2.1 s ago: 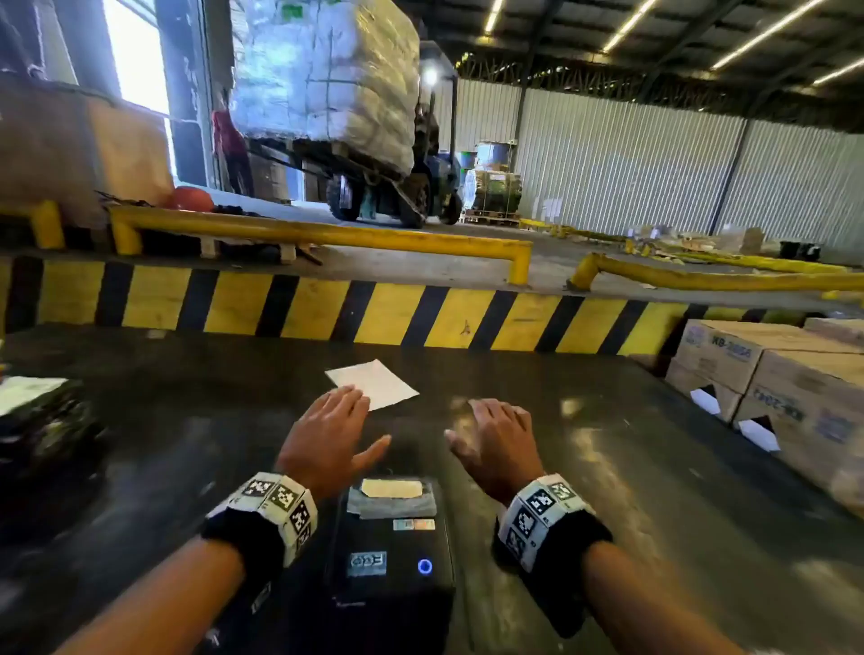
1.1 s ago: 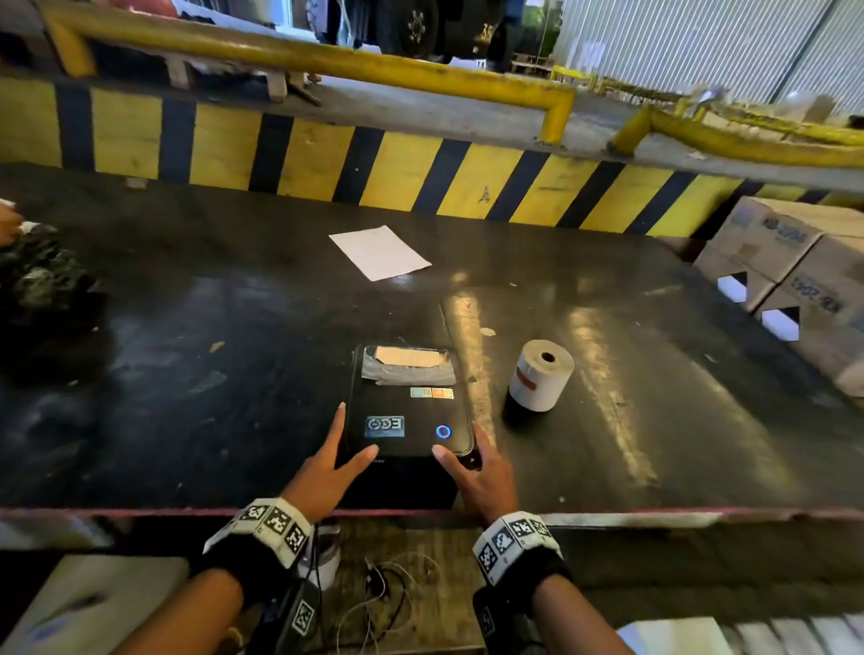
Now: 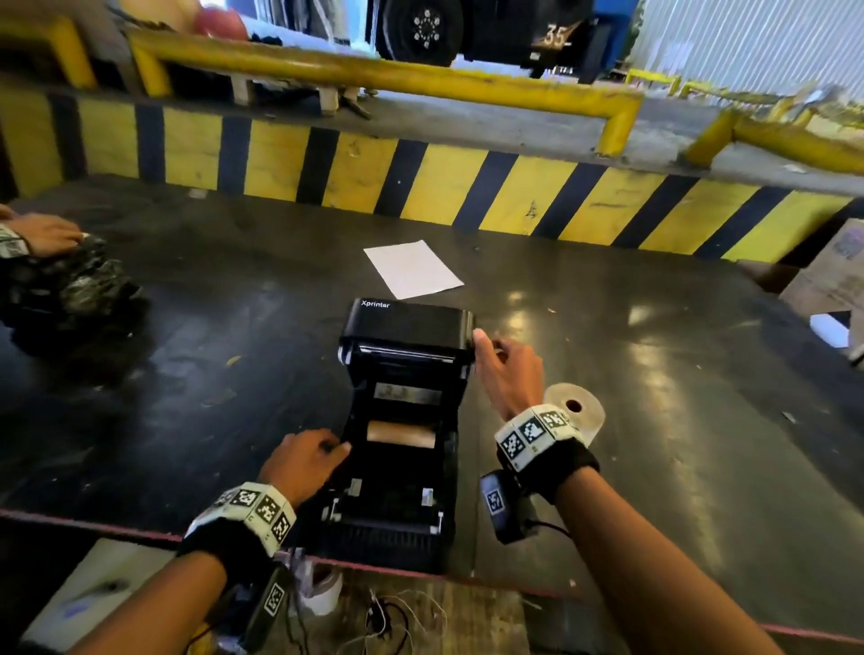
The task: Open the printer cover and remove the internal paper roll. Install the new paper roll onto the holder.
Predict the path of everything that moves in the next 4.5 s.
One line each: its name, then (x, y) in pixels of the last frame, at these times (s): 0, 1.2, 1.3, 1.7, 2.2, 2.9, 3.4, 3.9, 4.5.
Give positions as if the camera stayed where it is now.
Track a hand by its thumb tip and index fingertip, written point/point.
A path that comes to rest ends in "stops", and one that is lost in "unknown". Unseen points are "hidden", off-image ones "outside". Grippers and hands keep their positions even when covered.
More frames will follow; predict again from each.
black label printer with hinged cover: (402, 398) (406, 379) stops
empty brown cardboard core: (401, 435) (436, 399) (464, 396) (597, 438) (658, 471) (678, 484) (628, 484) (579, 483) (580, 491)
black roll holder spindle with end guide: hidden (478, 397) (501, 403) (633, 448) (691, 481) (709, 493) (665, 492) (602, 522) hidden
black detachable roll guide plate: hidden (394, 383) (417, 381) (549, 428) (604, 463) hidden hidden (601, 477) (601, 477)
left hand: (348, 448)/(338, 454) (404, 394)/(406, 377) (437, 384)/(438, 374) (569, 438)/(566, 433) (618, 468)/(608, 455) (591, 477)/(602, 456) (614, 500)/(612, 483) (560, 493)/(555, 471) (553, 441)/(559, 408)
right hand: (479, 329)/(479, 363) (463, 407)/(459, 398) (490, 403)/(488, 395) (623, 451)/(614, 435) (685, 480)/(672, 472) (708, 490)/(695, 482) (665, 487)/(653, 483) (632, 512)/(631, 509) (577, 442)/(570, 408)

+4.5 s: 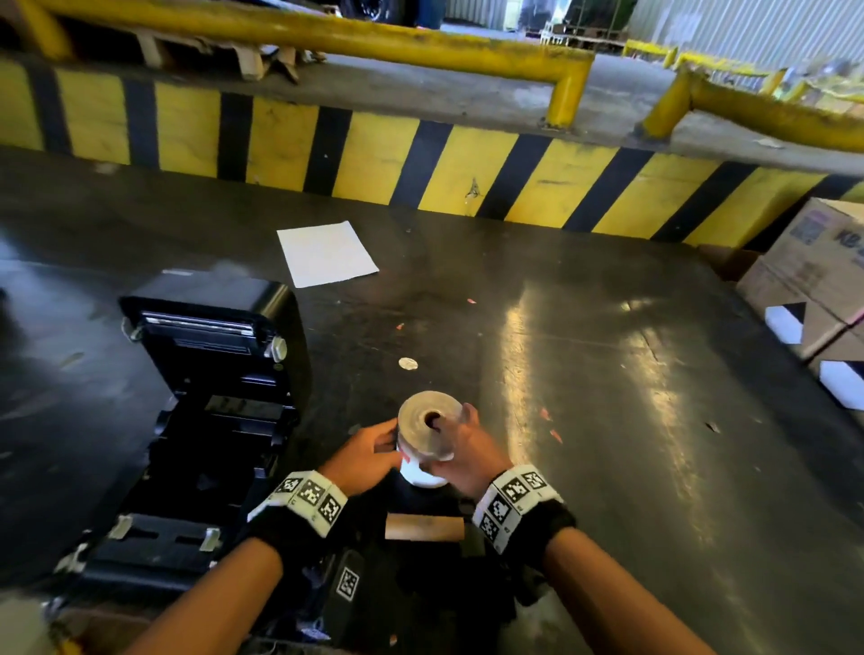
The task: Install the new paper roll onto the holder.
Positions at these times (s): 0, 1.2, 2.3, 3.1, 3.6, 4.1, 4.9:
white label paper roll: (427, 438) (303, 400) (186, 488) (128, 508) (177, 507) (321, 519) (323, 514)
black roll holder spindle with end guide: hidden hidden (344, 629) (344, 629) (344, 629) (344, 629) (476, 542)
orange tape strip: (404, 455) (332, 394) hidden (323, 605) stops
left hand: (393, 465)/(412, 422) (277, 368)/(280, 377) (144, 453)/(148, 465) (74, 481)/(106, 486) (108, 490)/(155, 468) (278, 522)/(290, 487) (297, 522)/(291, 495)
right hand: (424, 466)/(429, 422) (308, 403)/(344, 364) (320, 585)/(335, 594) (137, 500)/(168, 509) (183, 528)/(220, 503) (369, 524)/(374, 511) (498, 520)/(510, 514)

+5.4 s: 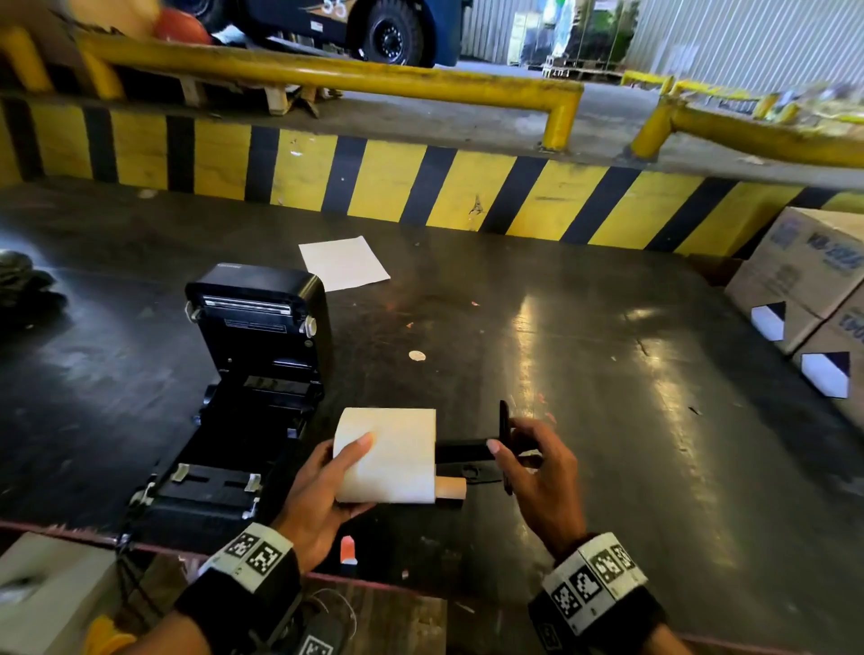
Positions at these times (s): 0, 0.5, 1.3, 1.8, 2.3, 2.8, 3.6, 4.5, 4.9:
white label paper roll: (386, 455) (425, 452) (522, 432) (542, 436) (553, 430) (491, 420) (434, 383) (365, 375) (374, 371)
black roll holder spindle with end guide: (475, 450) (484, 451) (479, 411) (497, 408) (508, 403) (448, 405) (470, 350) (402, 353) (411, 350)
black detachable roll guide plate: (475, 473) (475, 473) (475, 473) (478, 440) (481, 406) (434, 406) (392, 377) hidden hidden
left hand: (371, 445)/(364, 435) (412, 439)/(398, 432) (437, 456)/(437, 449) (471, 475)/(474, 445) (484, 405)/(488, 393) (434, 397)/(442, 386) (387, 373)/(393, 358) (326, 367)/(346, 372) (348, 358)/(355, 376)
right hand: (492, 445)/(502, 428) (489, 438)/(482, 412) (568, 411)/(543, 409) (590, 422)/(562, 420) (598, 418)/(572, 411) (528, 399)/(503, 401) (461, 350)/(449, 360) (371, 359)/(414, 331) (377, 367)/(425, 331)

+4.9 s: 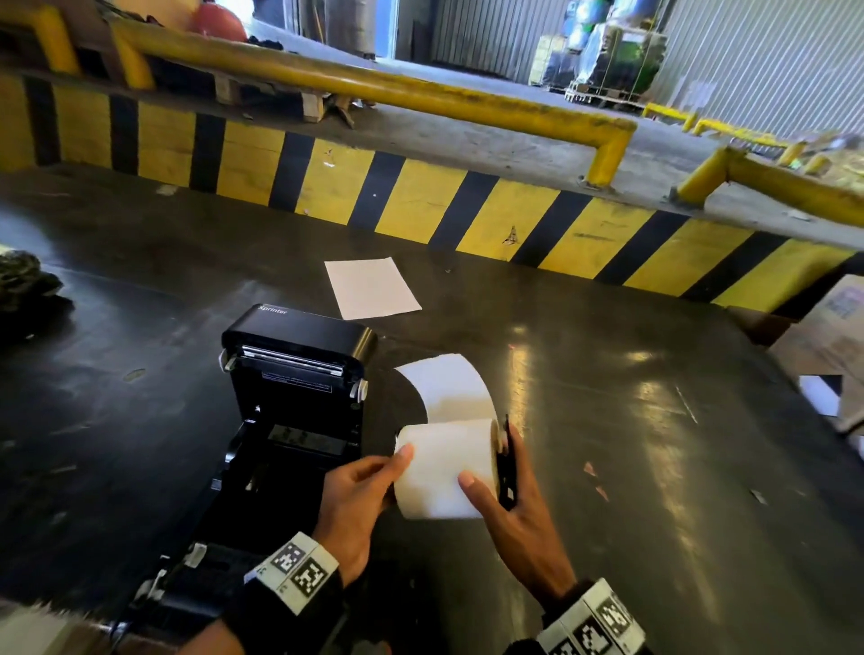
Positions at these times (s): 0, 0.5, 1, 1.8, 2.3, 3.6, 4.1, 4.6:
white label paper roll: (445, 469) (465, 478) (444, 494) (441, 468) (443, 458) (447, 460) (436, 470) (438, 472)
black roll holder spindle with end guide: (506, 463) (524, 466) (512, 489) (505, 465) (508, 458) (514, 463) (506, 466) (508, 469)
black detachable roll guide plate: hidden (411, 441) (401, 440) (384, 438) hidden hidden hidden hidden
left hand: (416, 451)/(417, 466) (429, 439)/(417, 428) (429, 471)/(435, 455) (421, 448)/(409, 406) (422, 430)/(433, 419) (416, 438)/(431, 404) (407, 425)/(429, 421) (405, 438)/(422, 433)
right hand: (461, 479)/(500, 417) (491, 491)/(503, 432) (461, 510)/(506, 437) (445, 483)/(501, 415) (509, 451)/(507, 410) (524, 470)/(522, 446) (514, 484)/(514, 448) (519, 488)/(514, 455)

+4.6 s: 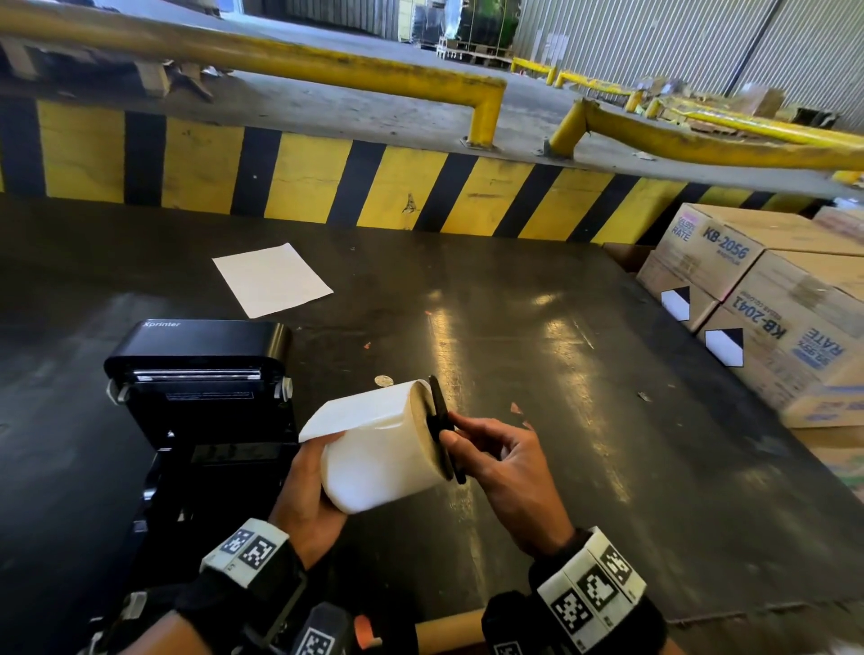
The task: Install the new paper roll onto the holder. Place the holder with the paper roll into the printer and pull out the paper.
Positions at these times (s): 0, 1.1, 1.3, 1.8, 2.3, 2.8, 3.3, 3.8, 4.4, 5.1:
white label paper roll: (379, 447) (374, 453) (372, 450) (384, 443) (425, 449) (405, 464) (300, 546) (184, 522) (179, 505) (197, 498)
black roll holder spindle with end guide: (443, 427) (436, 432) (435, 432) (443, 427) (486, 464) (469, 440) (368, 495) (245, 471) (238, 481) (256, 482)
black detachable roll guide plate: hidden hidden hidden hidden (365, 425) (300, 493) (219, 578) (100, 527) (115, 504) (135, 498)
left hand: (341, 424)/(357, 415) (338, 429)/(355, 414) (334, 425)/(355, 414) (350, 421)/(367, 402) (404, 442)/(378, 389) (393, 454)/(362, 400) (297, 563)/(224, 491) (163, 527)/(164, 483) (172, 510)/(192, 493) (183, 506)/(193, 484)
right hand: (454, 440)/(445, 412) (449, 450)/(441, 414) (442, 452)/(433, 415) (471, 417)/(459, 395) (479, 396)/(431, 424) (420, 452)/(427, 425) (320, 556)/(329, 477) (193, 497)/(202, 466) (185, 487)/(245, 435) (216, 484)/(265, 443)

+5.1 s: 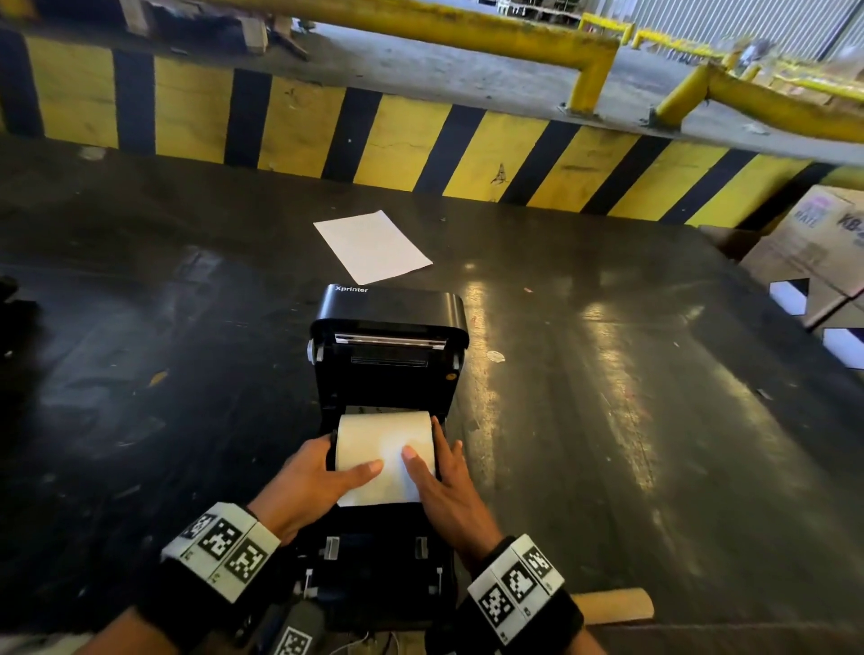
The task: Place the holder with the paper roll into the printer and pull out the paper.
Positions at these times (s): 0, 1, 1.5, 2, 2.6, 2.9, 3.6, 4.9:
white label paper roll: (385, 458) (380, 473) (381, 472) (380, 473) (382, 477) stops
black roll holder spindle with end guide: (436, 448) (431, 466) hidden hidden hidden hidden hidden hidden
left hand: (381, 464)/(376, 445) (370, 478)/(346, 461) (348, 501)/(331, 503) (340, 517)/(325, 507) (339, 520)/(327, 512) (339, 519)/(323, 512) (338, 528)/(328, 520) (353, 609)/(363, 597)
right hand: (405, 447)/(432, 411) (401, 465)/(416, 445) (412, 486)/(427, 524) (408, 517)/(407, 525) (415, 522)/(420, 537) (413, 524)/(422, 543) (418, 516)/(416, 532) (395, 599)/(385, 585)

